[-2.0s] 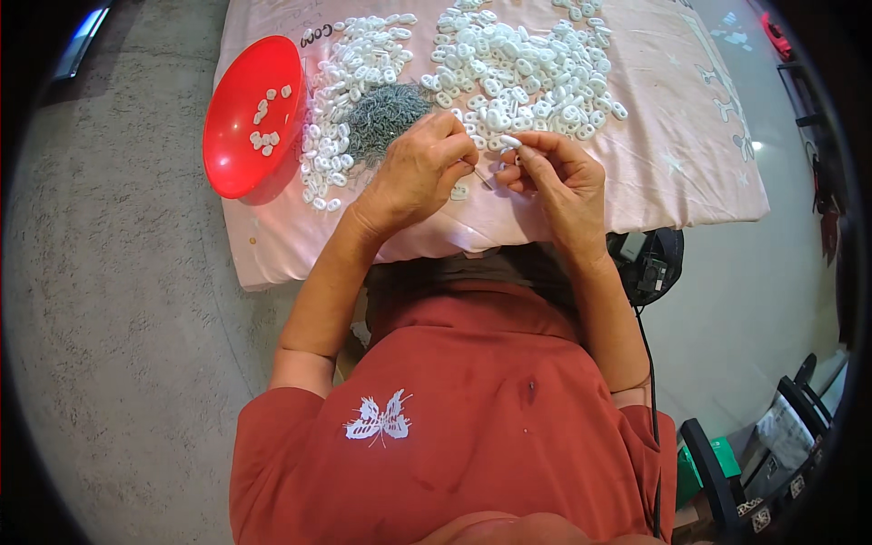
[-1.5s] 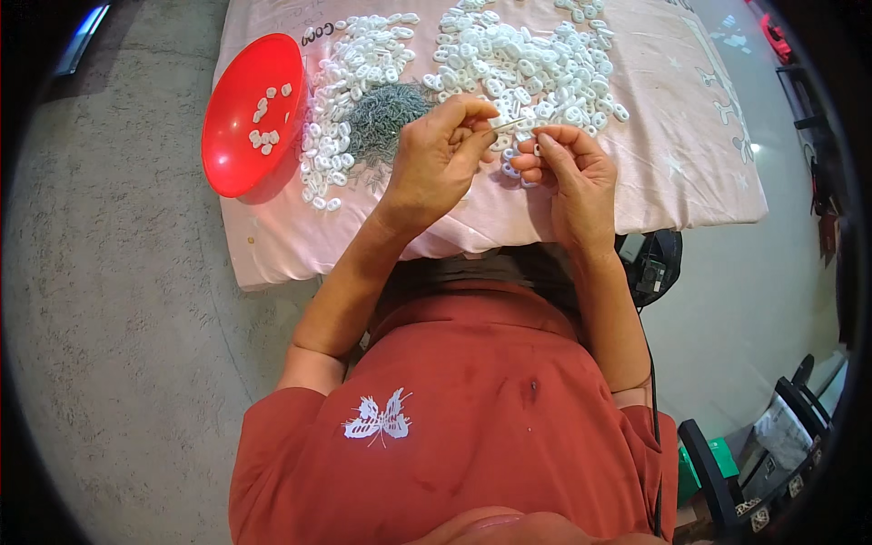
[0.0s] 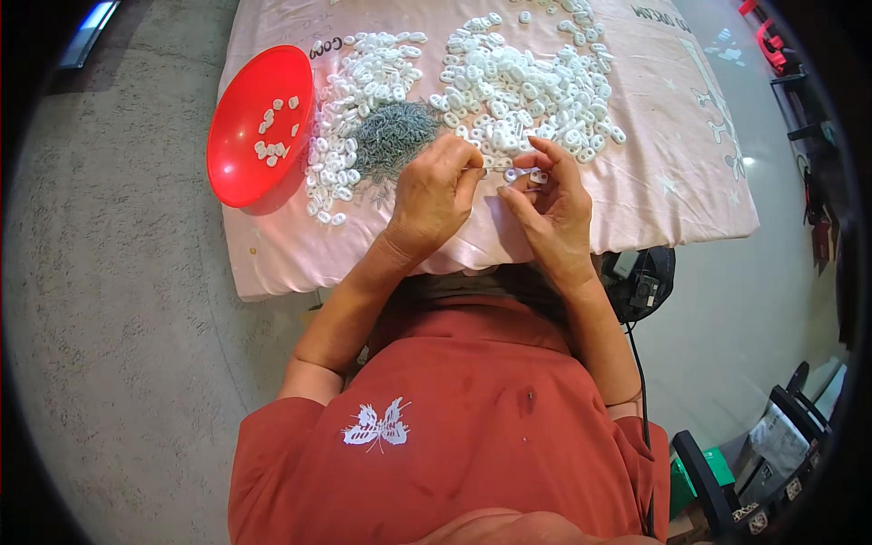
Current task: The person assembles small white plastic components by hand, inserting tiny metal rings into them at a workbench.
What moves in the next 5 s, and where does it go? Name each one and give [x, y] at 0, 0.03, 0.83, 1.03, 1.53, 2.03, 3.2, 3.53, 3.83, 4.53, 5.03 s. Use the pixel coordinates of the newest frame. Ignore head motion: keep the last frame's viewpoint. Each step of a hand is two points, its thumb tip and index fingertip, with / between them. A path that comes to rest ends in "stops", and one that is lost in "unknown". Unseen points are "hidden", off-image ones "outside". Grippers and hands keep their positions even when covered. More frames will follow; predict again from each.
small white plastic component: [537, 177] [538, 176] [508, 175] [515, 172] [525, 167] [520, 172] [520, 165] [519, 168] [521, 168] [537, 177] [522, 172]
thin wooden toothpick: [489, 169] [490, 168] [519, 170] [505, 159] [498, 176] [503, 180] hidden hidden hidden hidden hidden
left hand: [476, 168]/[472, 164] [476, 169]/[472, 165] [496, 174]/[496, 172] [490, 168]/[488, 164] [480, 180]/[477, 176] [484, 181]/[481, 176] [488, 176]/[491, 167] [508, 182]/[505, 177] [492, 178]/[489, 175] [470, 179]/[467, 177] [489, 183]/[487, 179]
right hand: [507, 188]/[527, 145] [507, 189]/[528, 143] [514, 182]/[512, 172] [523, 179]/[517, 164] [534, 175]/[525, 155] [531, 178]/[520, 159] [530, 173]/[521, 154] [529, 175]/[522, 154] [528, 176]/[523, 159] [537, 184]/[528, 154] [530, 183]/[526, 165]

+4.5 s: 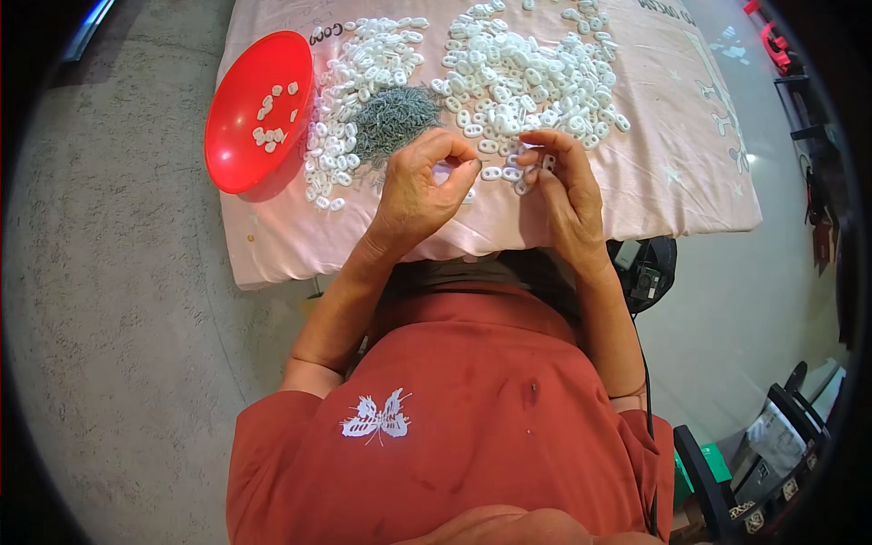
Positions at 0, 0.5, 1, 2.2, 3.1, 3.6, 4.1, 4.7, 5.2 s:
small white plastic component: [540, 163] [524, 159] [519, 163] [509, 175] [508, 177] [509, 176] [510, 176] [512, 176] [517, 172]
left hand: [472, 165]/[468, 162] [491, 169]/[489, 164] [506, 167]/[506, 161] [490, 177]/[489, 172] [492, 175]/[492, 170] [496, 173]/[496, 170] [497, 168]/[501, 162] [503, 171]/[503, 166] [507, 168]/[504, 169]
right hand: [540, 171]/[531, 141] [532, 169]/[529, 151] [521, 176]/[522, 159] [522, 178]/[523, 156] [520, 181]/[519, 158] [519, 179]/[518, 159] [521, 179]/[519, 161] stops

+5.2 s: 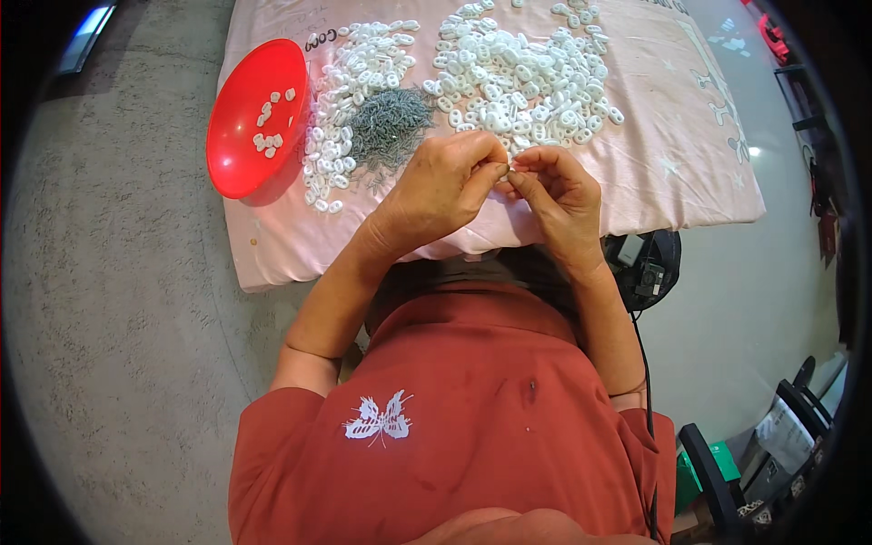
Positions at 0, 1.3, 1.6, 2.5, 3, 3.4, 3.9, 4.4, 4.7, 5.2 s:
small white plastic component: [510, 169] [541, 154] [540, 149] [544, 141] [545, 142] [537, 147] [555, 146] [573, 143] [564, 144] [557, 144]
white oval plastic shell: hidden hidden hidden hidden [498, 161] [496, 161] [489, 179] stops
left hand: [499, 166]/[497, 166] [446, 180]/[448, 177] [455, 193]/[457, 185] [481, 171]/[488, 157] [485, 159]/[494, 153] [481, 159]/[492, 154] [476, 168]/[478, 160] [485, 142]/[493, 136] [481, 125]/[489, 119] [496, 131]/[491, 121]
right hand: [515, 175]/[517, 160] [543, 162]/[535, 135] [542, 152]/[537, 123] [546, 146]/[538, 120] [546, 148]/[537, 123] [538, 150]/[529, 127] [556, 149]/[551, 122] [573, 147]/[571, 122] [562, 149]/[561, 122] [557, 148]/[556, 121]

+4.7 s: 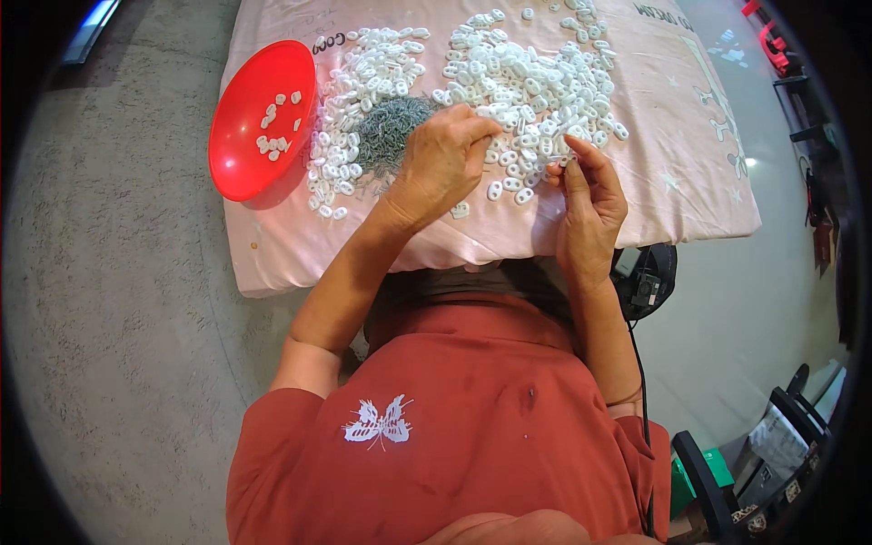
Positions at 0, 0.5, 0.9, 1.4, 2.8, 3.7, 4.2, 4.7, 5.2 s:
small white plastic component: [570, 158] [563, 157] [557, 158] [541, 155] [540, 161] stops
small square white plastic insert: hidden hidden [490, 160] [472, 176] [472, 176] [472, 176] [472, 176] hidden hidden
left hand: [489, 136]/[496, 130] [503, 142]/[498, 133] [483, 156]/[484, 147] [414, 153]/[419, 150] [431, 158]/[431, 154] [430, 147]/[438, 143] [425, 148]/[434, 144] [480, 183]/[484, 174] [481, 187]/[494, 173]
right hand: [568, 163]/[568, 136] [563, 162]/[563, 135] [562, 164]/[564, 142] [547, 165]/[549, 147] [544, 172]/[550, 157] [541, 170]/[545, 156] stops

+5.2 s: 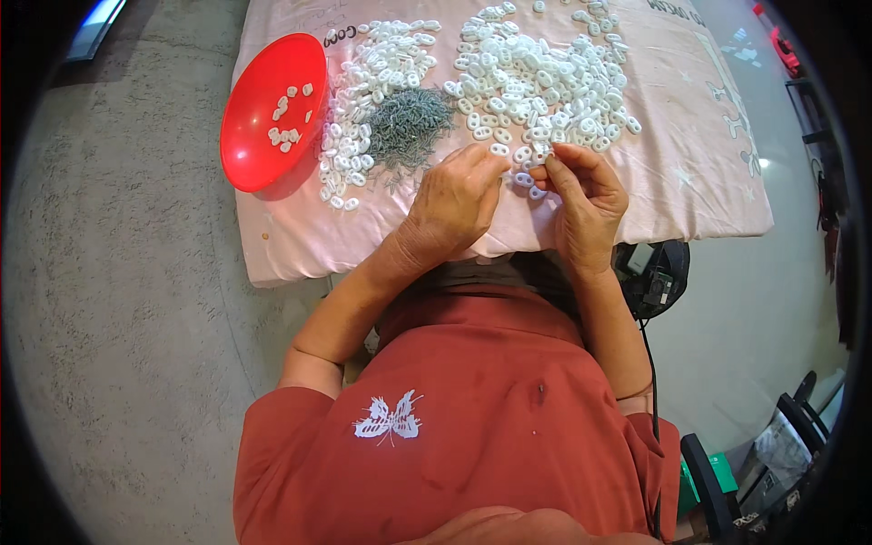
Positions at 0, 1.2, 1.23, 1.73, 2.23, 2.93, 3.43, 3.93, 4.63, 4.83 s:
small white plastic component: [548, 155] [528, 162] [529, 162] [526, 165] [525, 166] [524, 168] [523, 169] [528, 166] stops
white oval plastic shell: [507, 176] [513, 142] [513, 143] [520, 147] [520, 151] [521, 157] [522, 159] stops
left hand: [493, 180]/[506, 165] [500, 145]/[508, 135] [501, 145]/[509, 134] [505, 149]/[516, 137] [510, 155]/[516, 142] [507, 164]/[514, 149] [510, 166]/[515, 153] [518, 175]/[519, 156] [525, 179]/[526, 152] [525, 178]/[528, 155]
right hand: [553, 163]/[555, 146] [539, 172]/[538, 158] [539, 172]/[538, 158] [535, 173]/[533, 163] [532, 175]/[530, 164] [533, 175]/[534, 165] [533, 175]/[534, 165] [538, 171]/[538, 156] [536, 174]/[531, 147] [537, 174]/[532, 149]

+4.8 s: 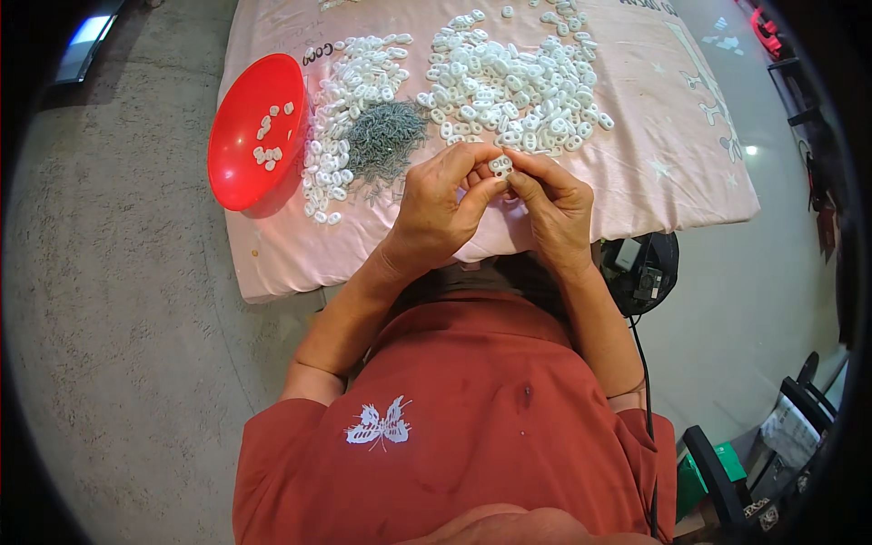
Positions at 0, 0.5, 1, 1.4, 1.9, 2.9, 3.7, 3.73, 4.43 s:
small square white plastic insert: hidden hidden hidden [455, 176] [455, 176] hidden [498, 174] [495, 174] [523, 161]
left hand: [498, 183]/[499, 159] [507, 175]/[512, 154] [511, 172]/[514, 155] [395, 128]/[393, 119] [407, 144]/[410, 137] [458, 181]/[457, 174] [462, 176]/[462, 166] [464, 175]/[464, 164] [426, 138]/[428, 133]
right hand: [511, 177]/[505, 153] [519, 177]/[517, 156] [525, 173]/[522, 154] [539, 165]/[535, 141] [558, 163]/[556, 147] [534, 168]/[530, 159] [509, 178]/[512, 166] [505, 181]/[508, 168] [526, 168]/[522, 162]

